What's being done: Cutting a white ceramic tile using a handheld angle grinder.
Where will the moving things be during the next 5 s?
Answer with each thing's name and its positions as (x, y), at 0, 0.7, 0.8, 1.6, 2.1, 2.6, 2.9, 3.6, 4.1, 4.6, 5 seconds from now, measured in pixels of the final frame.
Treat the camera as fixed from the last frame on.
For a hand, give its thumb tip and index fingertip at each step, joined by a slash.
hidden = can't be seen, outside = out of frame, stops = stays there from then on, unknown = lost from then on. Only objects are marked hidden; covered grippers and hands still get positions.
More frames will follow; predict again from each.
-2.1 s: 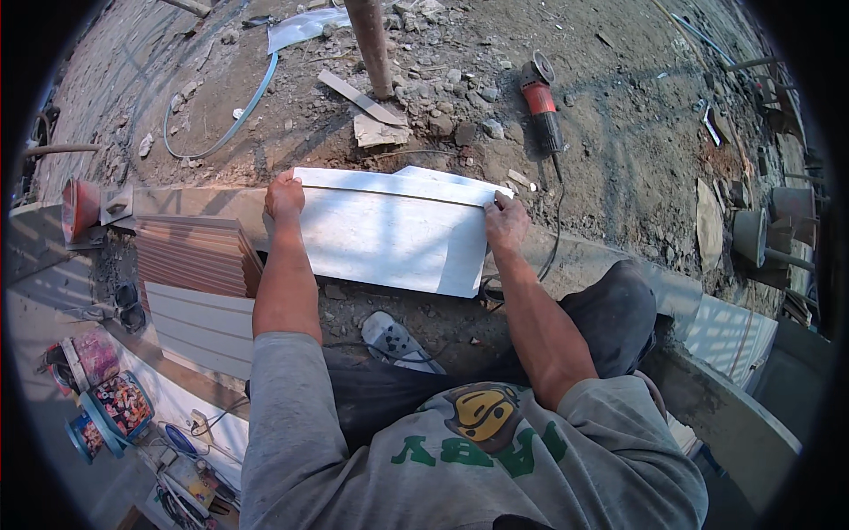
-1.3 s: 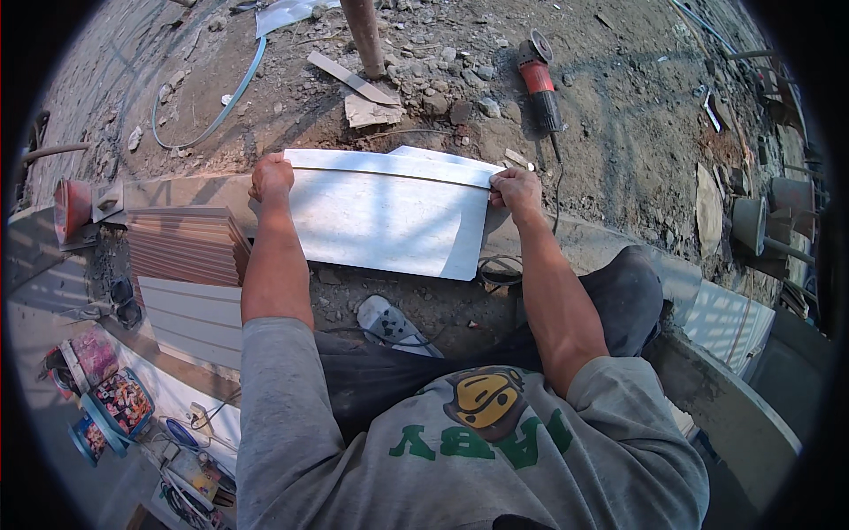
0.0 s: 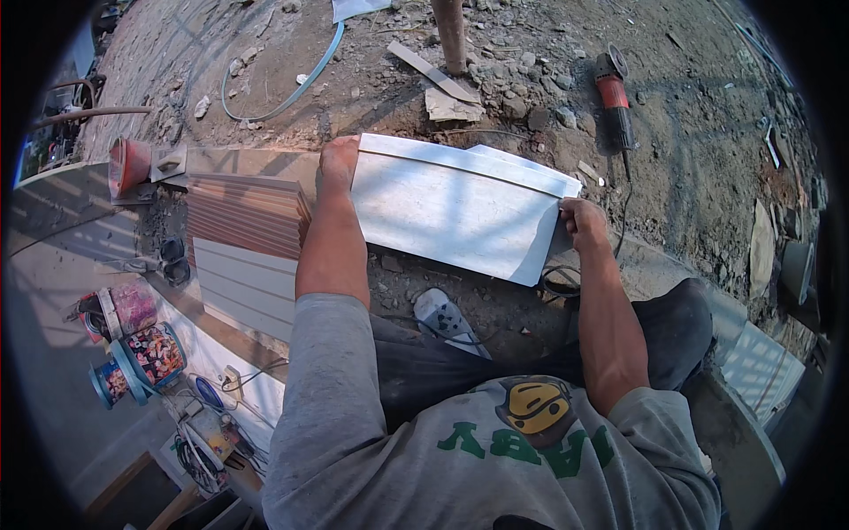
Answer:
narrow white tile strip: (463, 160) (494, 162) (494, 162) (507, 163) (508, 182) (503, 181) (500, 181) (501, 182) (494, 177) (485, 180) (479, 178)
left hand: (375, 134)/(375, 136) (389, 128)/(383, 125) (392, 126)/(385, 120) (517, 180)/(525, 157) (519, 200)/(529, 180) (517, 197)/(528, 180) (515, 197)/(523, 181) (515, 198)/(524, 179) (510, 195)/(519, 175) (411, 163)/(394, 154) (387, 168)/(371, 163)
right hand: (573, 207)/(574, 210) (581, 206)/(579, 205) (580, 205)/(577, 204) (589, 205)/(587, 206) (593, 206)/(594, 209) (591, 202)/(592, 208) (588, 202)/(589, 208) (582, 208)/(585, 207) (578, 204)/(580, 201) (580, 210)/(581, 213) (576, 208)/(577, 210)

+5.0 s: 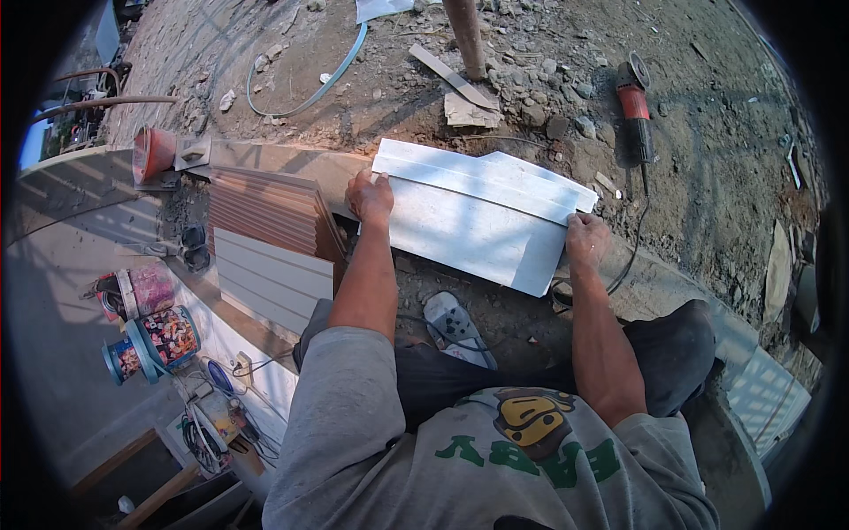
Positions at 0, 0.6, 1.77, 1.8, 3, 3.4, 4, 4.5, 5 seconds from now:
red and black angle grinder: (634, 106) (634, 106) (634, 106) (634, 106) (634, 106) (634, 106) (634, 106) (648, 108) (670, 158)
left hand: (383, 175)/(369, 170) (386, 174)/(373, 170) (386, 169)/(375, 168) (384, 170)/(373, 169) (383, 170)/(373, 170) (389, 170)/(377, 170) (415, 189)/(386, 184) (458, 267)/(432, 263) (686, 272)/(647, 245)
right hand: (572, 217)/(574, 218) (572, 215)/(576, 218) (574, 217)/(576, 217) (573, 216)/(575, 217) (571, 213)/(572, 216) (575, 216)/(576, 218) (655, 126)/(667, 127) (640, 123)/(662, 118) (688, 171)/(676, 166)

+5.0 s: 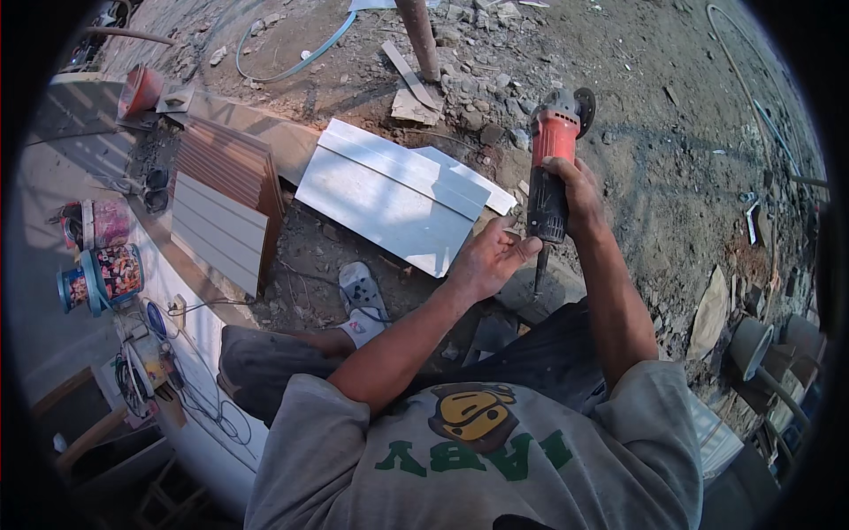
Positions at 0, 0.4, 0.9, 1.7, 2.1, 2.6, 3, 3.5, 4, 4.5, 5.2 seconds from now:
red and black angle grinder: (554, 156) (527, 268) (482, 282) (564, 288) (548, 264) (533, 208) (522, 195) (506, 179) (506, 198) (514, 203) (475, 188)
left hand: (537, 246)/(511, 222) (509, 376)/(519, 315) (516, 364)/(495, 311) (548, 352)/(551, 332) (543, 323)/(543, 320) (456, 220)/(429, 195) (398, 179)/(379, 161) (400, 181)/(379, 162) (398, 181)/(378, 163) (400, 182)/(380, 163) (391, 183)/(373, 165)
right hand: (554, 161)/(553, 161) (566, 257)/(506, 223) (545, 243)/(502, 235) (601, 250)/(538, 230) (578, 242)/(532, 238) (526, 211)/(532, 200) (517, 206)/(525, 192) (506, 199)/(517, 174) (522, 222)/(527, 194) (529, 226)/(533, 199) (492, 210)/(497, 184)

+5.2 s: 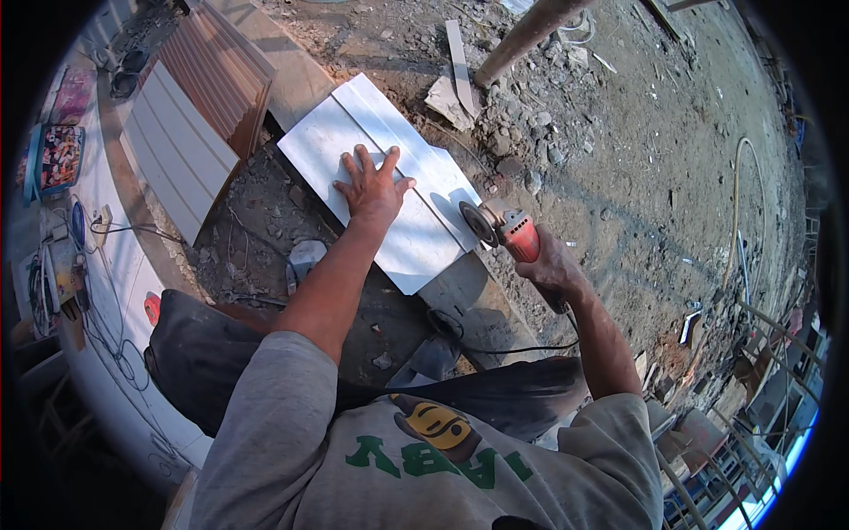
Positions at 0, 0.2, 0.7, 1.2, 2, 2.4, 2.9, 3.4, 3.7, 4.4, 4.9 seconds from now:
narrow white tile strip: (405, 167) (400, 158) (386, 158) (376, 151) (374, 149) (398, 153) (353, 193) (358, 193) (358, 193) (346, 192) (348, 188)
red and black angle grinder: (523, 244) (505, 224) (451, 173) (396, 119) (357, 65) (519, 182) (538, 205) (446, 174) (389, 140) (342, 89) (351, 83)
left hand: (409, 184)/(395, 152) (403, 182)/(389, 149) (387, 179)/(373, 147) (373, 174)/(358, 143) (373, 172)/(357, 140) (406, 154)/(371, 135) (371, 177)/(327, 163) (477, 272)/(472, 253) (418, 239)/(359, 192) (323, 119)/(277, 109) (329, 113)/(288, 96)
right hand: (524, 269)/(533, 239) (506, 249)/(514, 216) (449, 198)/(463, 165) (392, 140)/(413, 111) (344, 90)/(376, 67) (497, 202)/(519, 178) (542, 217)/(518, 202) (437, 181)/(420, 176) (341, 187)/(398, 160) (336, 126)/(372, 104) (348, 114)/(368, 105)

